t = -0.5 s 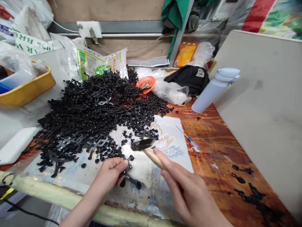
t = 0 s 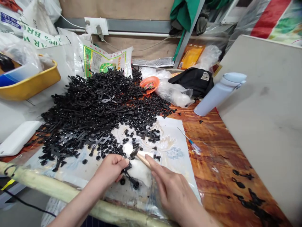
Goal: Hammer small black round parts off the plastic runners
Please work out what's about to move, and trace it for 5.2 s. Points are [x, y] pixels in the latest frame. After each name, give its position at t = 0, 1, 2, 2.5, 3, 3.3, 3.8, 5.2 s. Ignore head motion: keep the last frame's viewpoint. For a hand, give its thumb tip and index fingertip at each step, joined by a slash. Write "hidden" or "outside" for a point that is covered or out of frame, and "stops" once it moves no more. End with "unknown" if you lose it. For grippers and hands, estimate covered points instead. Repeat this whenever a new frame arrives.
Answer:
wooden-handled hammer: [143, 160] [169, 151] [134, 146] [152, 151] [155, 152] [155, 152] [152, 154] [181, 148]
black plastic runner: [127, 175] [120, 187] [109, 182] [120, 178] [122, 176] [123, 175] [124, 175] [125, 169]
left hand: [131, 158]/[122, 170] [133, 179]/[128, 199] [119, 170]/[116, 181] [132, 165]/[127, 175] [130, 164]/[125, 172] [131, 164]/[125, 170] [135, 164]/[129, 173] [125, 159]/[128, 166]
right hand: [161, 173]/[150, 153] [162, 165]/[161, 164] [135, 159]/[136, 163] [152, 159]/[156, 172] [154, 161]/[157, 172] [154, 161]/[157, 171] [158, 167]/[150, 160] [184, 160]/[183, 146]

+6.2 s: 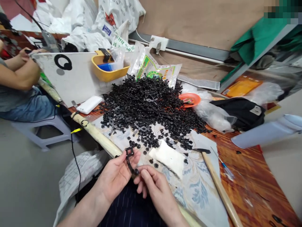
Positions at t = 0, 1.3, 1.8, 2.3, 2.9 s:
right hand: [139, 169]/[135, 175] [170, 127]/[166, 127] [155, 107]/[157, 105] [174, 116]/[174, 115] [176, 119]/[177, 114]

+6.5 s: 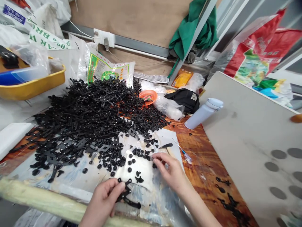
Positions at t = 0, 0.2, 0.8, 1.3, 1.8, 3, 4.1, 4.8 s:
wooden-handled hammer: [170, 153] [170, 153] [170, 153] [170, 153] [170, 153] [178, 156] [180, 158] [158, 179]
black plastic runner: [126, 194] [125, 192] [124, 195] [123, 193] [125, 193] [139, 187] [142, 189] [141, 193]
left hand: [125, 180]/[120, 195] [123, 178]/[120, 193] [122, 180]/[120, 194] [122, 179]/[120, 195] [122, 181]/[120, 195] [142, 176]/[135, 187] [144, 178]/[137, 189] [140, 177]/[134, 191]
right hand: [155, 160]/[151, 159] [147, 173]/[142, 173] [134, 177]/[134, 177] [140, 164]/[139, 165] [140, 178]/[137, 181] [179, 161]/[176, 159] [181, 164]/[178, 157] [169, 191]/[156, 176]

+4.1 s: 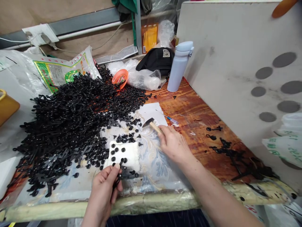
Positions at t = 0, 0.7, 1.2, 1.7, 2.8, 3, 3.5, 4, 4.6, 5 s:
wooden-handled hammer: [157, 129] [129, 161] [130, 162] [117, 159] [134, 163] [135, 163] [135, 163] [114, 155] [112, 161] [116, 154]
black plastic runner: [123, 174] [124, 177] [124, 176] [123, 195] [103, 176] [103, 174] [104, 175] [102, 177] [99, 178] [99, 176]
left hand: [122, 164]/[121, 175] [120, 164]/[119, 178] [120, 164]/[119, 176] [122, 179]/[116, 190] [109, 161]/[105, 174] [110, 159]/[104, 172] [110, 161]/[105, 172] [109, 163]/[106, 173] [108, 162]/[105, 176] [107, 161]/[105, 176]
right hand: [161, 134]/[159, 129] [144, 166]/[132, 158] [142, 167]/[132, 159] [117, 174]/[119, 170] [138, 167]/[138, 174] [138, 167]/[138, 174] [138, 167]/[138, 174] [127, 162]/[114, 147] [124, 164]/[115, 154] [124, 159]/[117, 150]

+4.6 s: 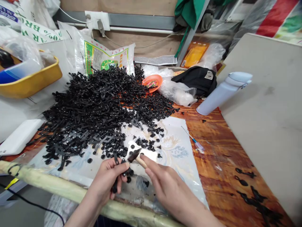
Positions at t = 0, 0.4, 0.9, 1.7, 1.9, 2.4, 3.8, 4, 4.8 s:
wooden-handled hammer: [142, 162] [151, 158] [154, 163] [148, 160] [140, 165] [145, 159] [162, 165] [146, 147] [154, 151]
black plastic runner: [120, 173] [120, 171] [122, 170] [121, 172] [121, 172] [119, 171] [137, 187] [125, 177] [127, 179]
left hand: [132, 161]/[124, 172] [130, 159]/[124, 173] [131, 160]/[124, 171] [132, 161]/[123, 170] [133, 162]/[124, 171] [131, 160]/[124, 173] [140, 180]/[135, 181] [128, 168]/[123, 170] [129, 170]/[125, 174]
right hand: [151, 170]/[141, 155] [156, 167]/[146, 152] [158, 170]/[148, 158] [156, 171]/[145, 154] [151, 172]/[141, 156] [151, 171]/[141, 155] [147, 162]/[151, 163] [145, 156]/[143, 154] [152, 156]/[152, 161]

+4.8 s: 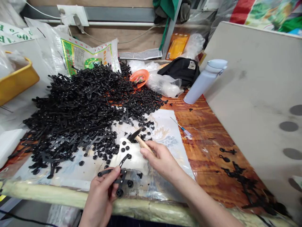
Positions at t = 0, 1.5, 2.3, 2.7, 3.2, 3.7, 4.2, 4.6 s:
wooden-handled hammer: [144, 145] [144, 153] [147, 152] [139, 159] [148, 149] [126, 144] [133, 152] [147, 149]
black plastic runner: [118, 176] [119, 174] [119, 176] [119, 175] [106, 171] [113, 177] [122, 180] [127, 177]
left hand: [120, 167]/[117, 171] [122, 166]/[121, 173] [123, 166]/[120, 175] [123, 165]/[119, 176] [108, 170]/[110, 168] [118, 169]/[116, 179] [124, 171]/[120, 186] [129, 167]/[124, 184]
right hand: [142, 150]/[143, 155] [152, 163]/[141, 149] [149, 162]/[139, 149] [148, 164]/[137, 153] [150, 154]/[143, 152] [129, 149]/[128, 151] [132, 158]/[133, 157] [150, 153]/[148, 158]

